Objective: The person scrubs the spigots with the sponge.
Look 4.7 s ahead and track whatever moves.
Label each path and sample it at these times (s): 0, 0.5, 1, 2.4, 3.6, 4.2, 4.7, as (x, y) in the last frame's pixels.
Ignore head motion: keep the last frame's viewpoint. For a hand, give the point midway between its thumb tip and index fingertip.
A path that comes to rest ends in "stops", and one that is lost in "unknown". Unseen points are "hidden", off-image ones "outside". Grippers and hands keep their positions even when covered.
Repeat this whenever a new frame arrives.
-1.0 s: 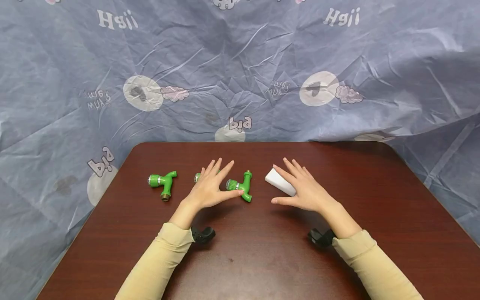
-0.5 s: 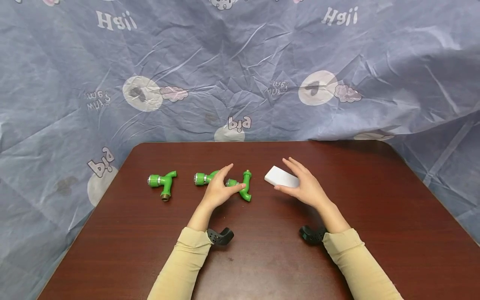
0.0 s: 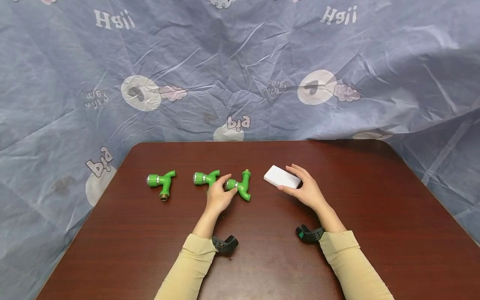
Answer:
green spigot: (241, 186) (244, 187) (249, 188) (253, 166) (256, 159) (250, 168) (251, 167)
white sponge: (282, 178) (282, 180) (282, 177) (261, 172) (258, 172) (261, 169) (277, 158)
left hand: (239, 181) (240, 183) (243, 189) (248, 176) (249, 177) (246, 175) (242, 172)
right hand: (289, 178) (291, 181) (292, 179) (273, 180) (270, 179) (274, 175) (288, 165)

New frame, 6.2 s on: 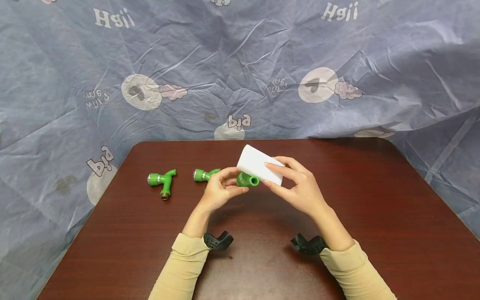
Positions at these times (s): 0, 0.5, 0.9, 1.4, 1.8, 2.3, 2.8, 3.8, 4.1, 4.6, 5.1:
green spigot: (249, 178) (249, 172) (254, 177) (255, 180) (259, 178) (256, 177) (252, 174) (251, 177) (252, 175) (251, 178) (247, 177)
white sponge: (260, 166) (275, 153) (271, 156) (266, 159) (274, 154) (272, 159) (269, 163) (267, 163) (277, 157) (269, 162) (267, 165)
right hand: (272, 175) (285, 163) (282, 165) (279, 167) (285, 163) (283, 167) (280, 170) (277, 171) (284, 165) (277, 171) (276, 174)

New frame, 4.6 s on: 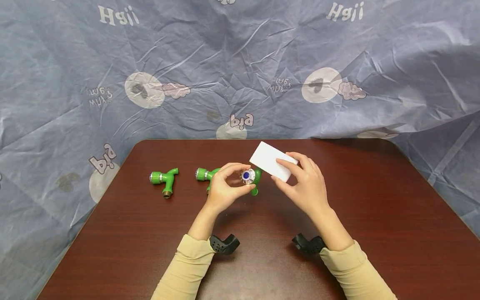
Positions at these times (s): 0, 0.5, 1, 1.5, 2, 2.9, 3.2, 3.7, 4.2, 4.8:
green spigot: (254, 178) (251, 177) (248, 174) (245, 174) (244, 179) (245, 174) (244, 173) (245, 171) (246, 171) (249, 173)
white sponge: (273, 162) (270, 165) (272, 164) (270, 165) (266, 168) (268, 164) (274, 165) (272, 171) (271, 169) (269, 165)
left hand: (257, 177) (254, 175) (251, 171) (249, 170) (253, 171) (252, 169) (249, 169) stops

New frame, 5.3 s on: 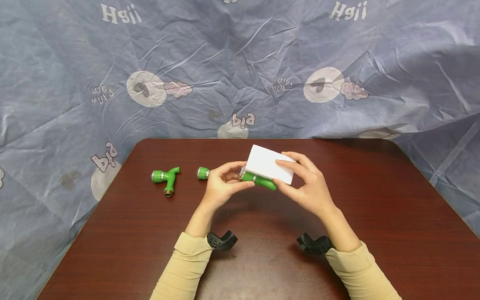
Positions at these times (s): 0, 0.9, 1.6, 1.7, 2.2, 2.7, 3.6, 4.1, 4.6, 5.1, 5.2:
green spigot: (257, 180) (259, 180) (253, 173) (253, 173) (248, 168) (247, 169) (250, 173) (257, 175) (267, 193) (254, 166) (253, 164)
white sponge: (270, 165) (274, 162) (275, 160) (273, 163) (281, 155) (277, 158) (271, 163) (273, 162) (262, 171) (285, 153) (282, 154)
left hand: (254, 175) (256, 176) (251, 173) (250, 172) (245, 169) (245, 168) (248, 171) (250, 173) (254, 178) (246, 171) (245, 169)
right hand: (282, 173) (285, 171) (286, 169) (285, 171) (290, 165) (287, 167) (284, 172) (285, 171) (273, 179) (294, 162) (293, 164)

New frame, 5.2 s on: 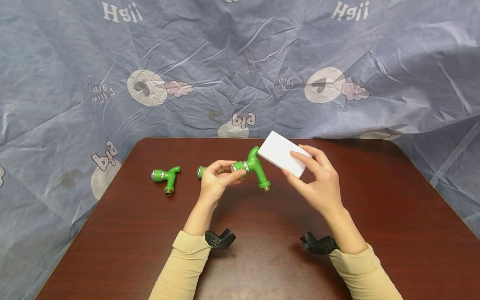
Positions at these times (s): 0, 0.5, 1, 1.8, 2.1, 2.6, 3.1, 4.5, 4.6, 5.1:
green spigot: (253, 164) (258, 176) (260, 176) (251, 162) (247, 161) (251, 162) (246, 164) (252, 171) (253, 171) (256, 174)
white sponge: (283, 154) (268, 165) (263, 168) (280, 158) (268, 167) (277, 161) (270, 171) (277, 164) (278, 164) (280, 160)
right hand: (294, 164) (279, 174) (274, 178) (291, 168) (282, 174) (290, 169) (283, 177) (288, 173) (289, 172) (291, 169)

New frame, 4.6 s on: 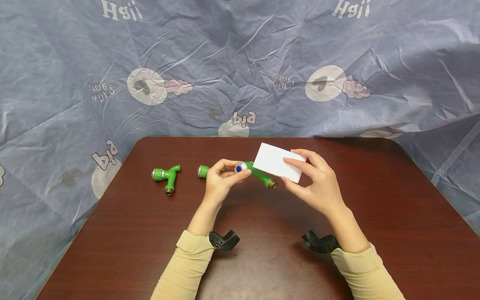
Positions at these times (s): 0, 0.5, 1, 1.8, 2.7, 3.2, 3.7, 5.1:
green spigot: (253, 170) (257, 173) (255, 180) (246, 188) (240, 194) (255, 177) (259, 177) (251, 185)
white sponge: (278, 163) (281, 159) (274, 165) (268, 168) (263, 171) (278, 159) (285, 156) (288, 156)
left hand: (249, 170) (255, 171) (255, 171) (257, 172) (255, 173) (256, 172) (256, 173) (246, 180)
right hand: (289, 171) (292, 168) (286, 173) (281, 175) (277, 178) (290, 168) (297, 165) (300, 164)

